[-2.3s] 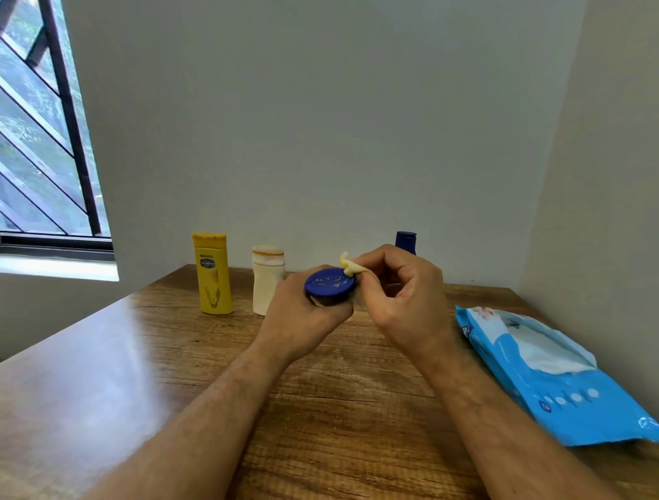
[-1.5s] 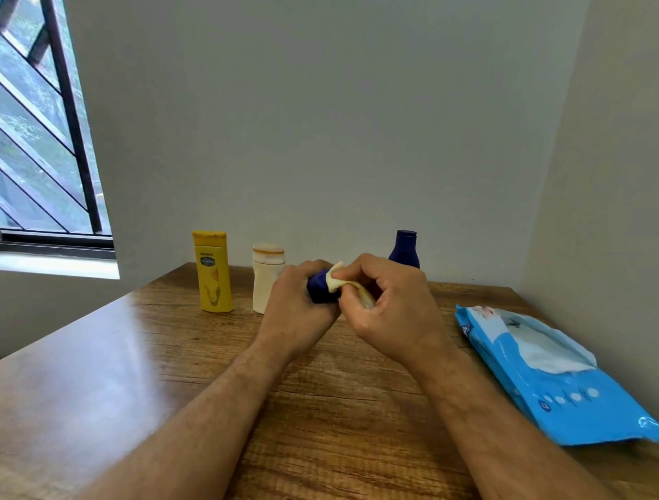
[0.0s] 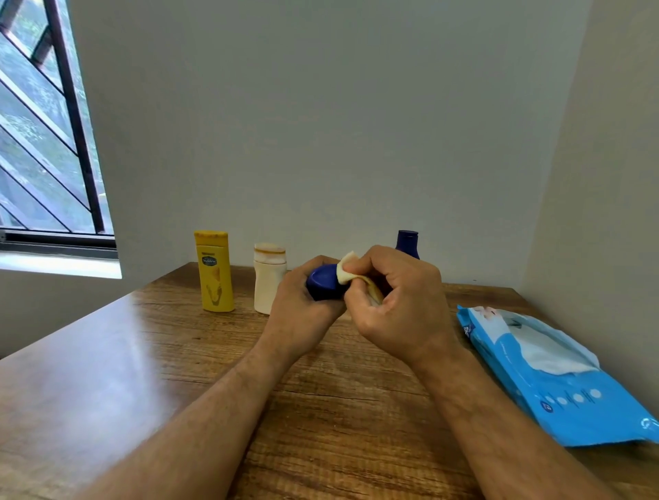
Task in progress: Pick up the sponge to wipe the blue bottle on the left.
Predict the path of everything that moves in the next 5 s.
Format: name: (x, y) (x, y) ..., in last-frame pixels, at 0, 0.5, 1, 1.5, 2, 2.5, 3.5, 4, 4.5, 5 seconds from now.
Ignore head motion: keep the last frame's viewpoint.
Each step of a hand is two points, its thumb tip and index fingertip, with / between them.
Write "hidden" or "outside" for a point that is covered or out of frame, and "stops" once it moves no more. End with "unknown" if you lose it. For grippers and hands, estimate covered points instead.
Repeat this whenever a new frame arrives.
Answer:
dark blue bottle: (325, 282) (319, 278) (320, 277) (327, 278) (336, 278) (338, 291) (325, 280) (328, 284) (327, 287) (327, 280)
yellow-stained wipe (sponge): (353, 272) (346, 269) (349, 276) (361, 270) (367, 260) (356, 260) (350, 260) (363, 267) (350, 271) (363, 252)
left hand: (354, 297)/(355, 276) (345, 294)/(348, 267) (347, 298)/(350, 272) (348, 288)/(346, 266) (348, 285)/(360, 247) (354, 287)/(329, 238) (334, 305)/(351, 262) (333, 309)/(353, 264) (332, 310)/(352, 266) (332, 303)/(344, 261)
right hand: (350, 283)/(345, 269) (346, 277)/(340, 263) (349, 285)/(345, 274) (357, 272)/(354, 266) (373, 250)/(367, 251) (357, 257)/(353, 256) (356, 265)/(346, 251) (363, 271)/(357, 258) (353, 278)/(343, 267) (368, 257)/(360, 245)

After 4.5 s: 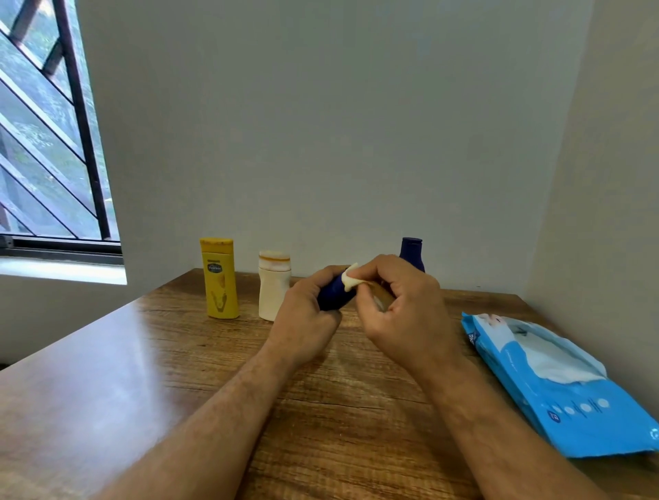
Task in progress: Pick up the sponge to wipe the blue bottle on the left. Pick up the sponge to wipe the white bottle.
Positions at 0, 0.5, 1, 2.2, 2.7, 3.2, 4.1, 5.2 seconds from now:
dark blue bottle: (333, 294) (332, 287) (333, 291) (334, 299) (344, 291) (351, 278) (351, 276) (359, 274)
yellow-stained wipe (sponge): (355, 278) (369, 260) (364, 265) (371, 277) (376, 274) (375, 281) (367, 291) (367, 289)
left hand: (337, 317)/(357, 273) (337, 311)/(349, 268) (356, 299)/(347, 268) (350, 308)/(324, 284) (366, 311)/(329, 291) (366, 305)/(331, 292) (360, 308)/(326, 291) (309, 272)/(264, 233)
right hand: (358, 286)/(349, 275) (373, 264)/(366, 253) (368, 270)/(360, 256) (371, 277)/(365, 268) (374, 276)/(369, 266) (374, 281)/(370, 272) (367, 290)/(362, 279) (367, 289)/(363, 278)

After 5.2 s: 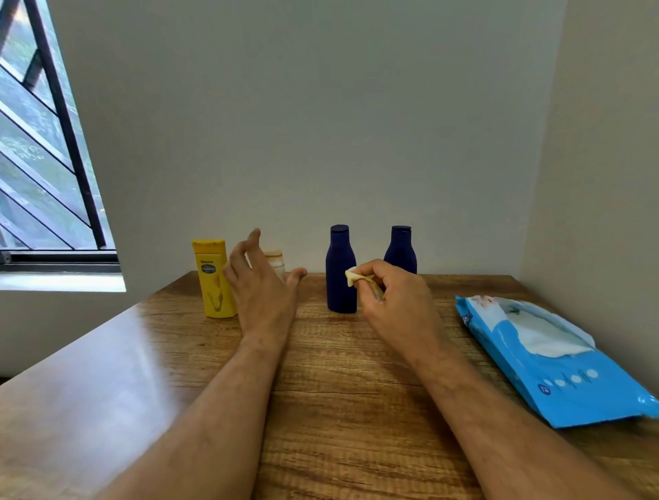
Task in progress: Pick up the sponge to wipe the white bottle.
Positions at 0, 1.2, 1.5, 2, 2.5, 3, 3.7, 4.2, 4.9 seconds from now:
white bottle: (274, 268) (331, 275) (314, 267) (326, 273) (324, 274) (331, 276) (323, 275) (328, 277) (321, 271)
yellow-stained wipe (sponge): (358, 278) (343, 258) (321, 297) (319, 305) (335, 292) (344, 272) (361, 269) (368, 266) (340, 283)
left hand: (302, 266)/(254, 230) (320, 248)/(352, 254) (300, 242)/(336, 255) (317, 247)/(347, 262) (305, 249)/(343, 259) (313, 250)/(347, 261) (303, 249)/(335, 259) (307, 250)/(340, 261) (301, 246)/(337, 259)
right hand: (358, 278)/(354, 268) (349, 258)/(342, 244) (328, 302)/(313, 290) (326, 307)/(311, 296) (343, 295)/(329, 283) (351, 273)/(340, 260) (371, 250)/(355, 258) (362, 251)/(361, 254) (336, 281)/(327, 275)

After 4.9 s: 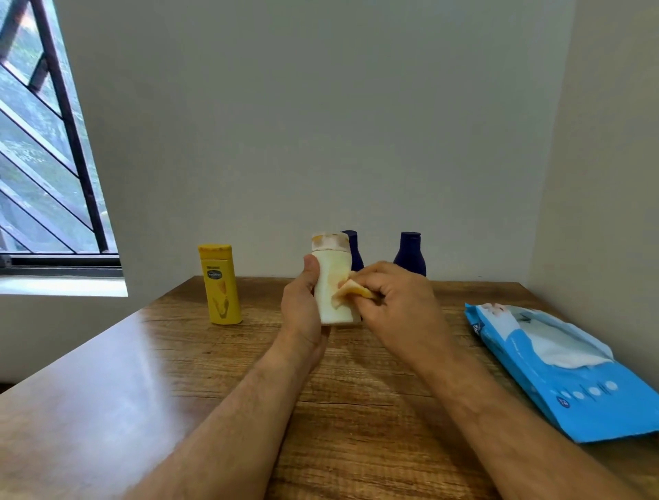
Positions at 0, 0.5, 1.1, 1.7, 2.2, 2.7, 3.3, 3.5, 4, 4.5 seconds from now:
white bottle: (334, 279) (341, 283) (332, 281) (355, 290) (345, 283) (358, 307) (357, 301) (321, 284) (341, 290) (342, 294)
yellow-stained wipe (sponge): (351, 291) (360, 290) (362, 287) (378, 274) (373, 276) (367, 273) (379, 267) (349, 310) (360, 300) (369, 287)
left hand: (310, 253)/(346, 266) (319, 257)/(351, 269) (310, 258)/(337, 263) (378, 297)/(366, 268) (348, 282)/(365, 277) (347, 295)/(373, 296) (345, 286)/(370, 288) (315, 273)/(334, 270) (328, 264)/(353, 275) (328, 270)/(352, 278)
right hand: (347, 289)/(338, 282) (356, 286)/(352, 287) (352, 288)/(345, 288) (366, 277)/(365, 278) (360, 279)/(355, 277) (369, 269)/(369, 260) (375, 266)/(375, 260) (345, 308)/(339, 307) (354, 298)/(350, 297) (357, 289)/(354, 288)

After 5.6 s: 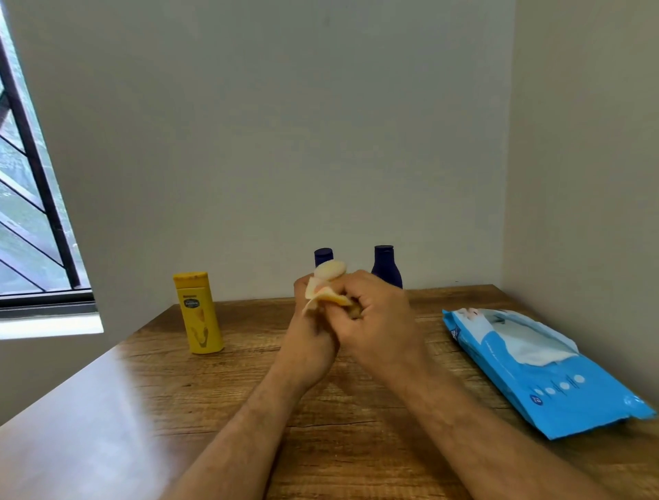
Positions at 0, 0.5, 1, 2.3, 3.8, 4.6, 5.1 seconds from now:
white bottle: (327, 282) (338, 307) (326, 316) (320, 297) (331, 311) (329, 315) (346, 314)
yellow-stained wipe (sponge): (328, 297) (375, 273) (356, 270) (363, 281) (338, 286) (342, 296) (351, 272)
left hand: (345, 318)/(343, 295) (361, 313)/(346, 276) (340, 298)/(347, 293) (341, 325)/(319, 283) (345, 341)/(338, 293) (343, 339)/(335, 296) (356, 345)/(350, 300)
right hand: (324, 298)/(319, 298) (362, 269)/(363, 280) (338, 270)/(336, 276) (352, 280)/(348, 282) (338, 287)/(332, 280) (337, 298)/(331, 297) (351, 268)/(345, 268)

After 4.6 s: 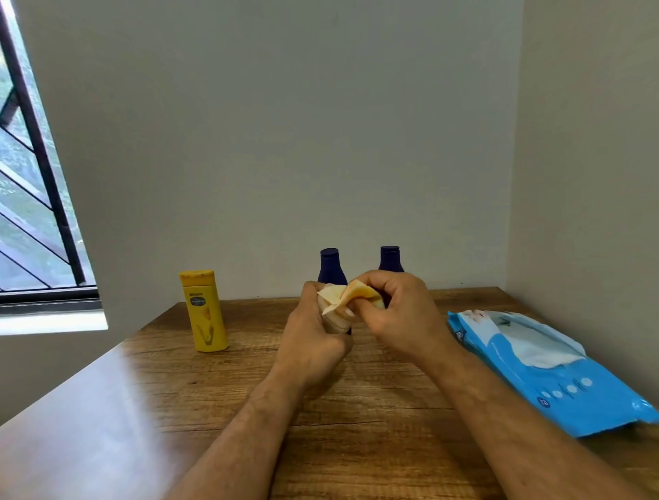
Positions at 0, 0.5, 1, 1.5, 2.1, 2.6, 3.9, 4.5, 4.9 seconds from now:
white bottle: (336, 314) (352, 314) (346, 308) (337, 308) (332, 306) (322, 308) (308, 303) (311, 304) (296, 296)
yellow-stained wipe (sponge): (349, 296) (359, 272) (370, 272) (349, 281) (363, 284) (351, 299) (335, 292) (346, 291) (324, 311)
left hand: (349, 339)/(341, 296) (363, 345)/(357, 300) (353, 335)/(335, 290) (363, 318)/(324, 287) (344, 291)/(331, 269) (328, 296)/(342, 284) (308, 284)/(318, 282) (304, 281)/(312, 282) (308, 270)/(305, 276)
right hand: (344, 297)/(338, 296) (358, 268)/(353, 268) (365, 271)/(360, 264) (358, 282)/(349, 274) (360, 285)/(355, 277) (344, 298)/(338, 295) (343, 296)/(331, 287) (346, 293)/(340, 290) (326, 315)/(320, 308)

